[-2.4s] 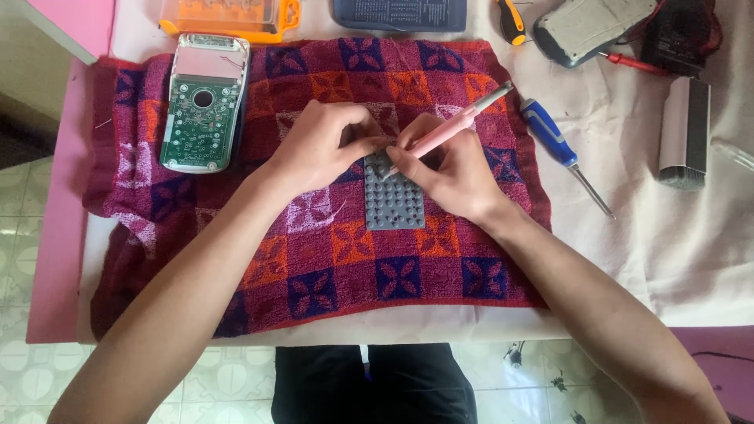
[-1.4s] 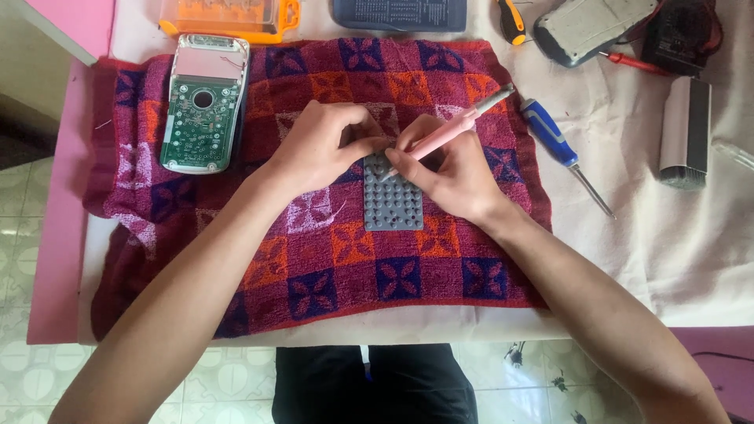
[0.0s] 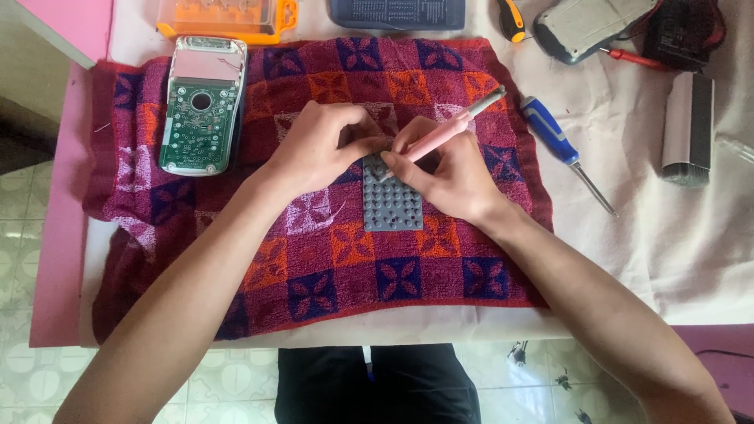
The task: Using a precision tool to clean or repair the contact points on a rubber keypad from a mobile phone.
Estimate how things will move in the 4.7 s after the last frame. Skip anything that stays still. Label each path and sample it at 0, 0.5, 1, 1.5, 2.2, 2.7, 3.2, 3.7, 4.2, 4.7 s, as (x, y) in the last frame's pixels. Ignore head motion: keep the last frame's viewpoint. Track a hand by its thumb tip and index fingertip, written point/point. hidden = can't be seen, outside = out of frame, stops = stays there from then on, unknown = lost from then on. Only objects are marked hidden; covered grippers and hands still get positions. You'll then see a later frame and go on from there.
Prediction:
pink pen-shaped precision tool: (444, 133) (448, 128) (446, 130) (448, 130) (446, 135) (452, 124) (437, 135) (432, 141) stops
left hand: (384, 144)/(382, 139) (383, 144)/(382, 139) (382, 143)/(381, 139) (383, 144)/(381, 140) (382, 143)/(382, 139) (372, 142)/(374, 136) (359, 140)/(364, 127) stops
right hand: (382, 154)/(390, 155) (385, 150)/(391, 151) (382, 152)/(390, 151) (382, 153)/(390, 152) (379, 158)/(386, 157) (380, 162)/(381, 142) (374, 156)/(381, 149) (368, 160)/(376, 155) stops

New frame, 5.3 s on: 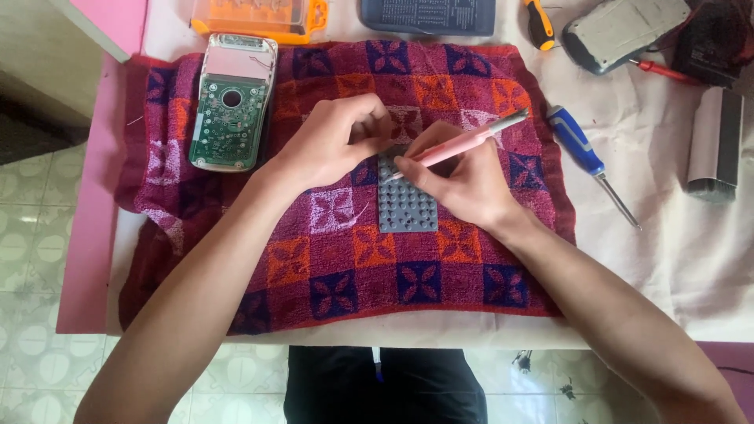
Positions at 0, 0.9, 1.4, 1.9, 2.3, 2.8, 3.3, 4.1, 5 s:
pink pen-shaped precision tool: (457, 145) (457, 145) (458, 147) (458, 144) (456, 146) (459, 144) (461, 150) (450, 166) (451, 160)
gray rubber keypad: (408, 192) (407, 192) (408, 193) (407, 192) (406, 192) (406, 192) (407, 196) (406, 211) (408, 202)
left hand: (388, 145)/(391, 133) (385, 145)/(370, 135) (384, 146)/(370, 133) (391, 145)/(366, 134) (388, 146)/(368, 136) (390, 144)/(363, 134) (386, 152)/(367, 137) (392, 170)/(396, 160) (399, 162)/(397, 150)
right hand: (397, 161)/(406, 159) (395, 159)/(402, 158) (393, 162)/(403, 160) (398, 163)/(406, 158) (399, 164)/(406, 160) (399, 161)/(406, 158) (400, 168)/(405, 163) (394, 187)/(398, 180) (395, 183)/(401, 178)

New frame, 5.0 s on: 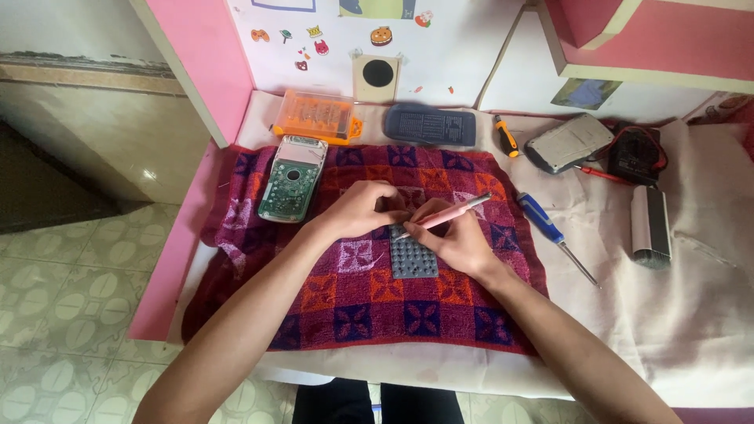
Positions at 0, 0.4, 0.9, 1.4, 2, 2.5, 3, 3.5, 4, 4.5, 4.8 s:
pink pen-shaped precision tool: (445, 216) (446, 209) (457, 203) (446, 211) stops
right hand: (405, 229)/(409, 227) (404, 223)/(410, 221) (414, 214)/(420, 212) (401, 225)/(408, 220) stops

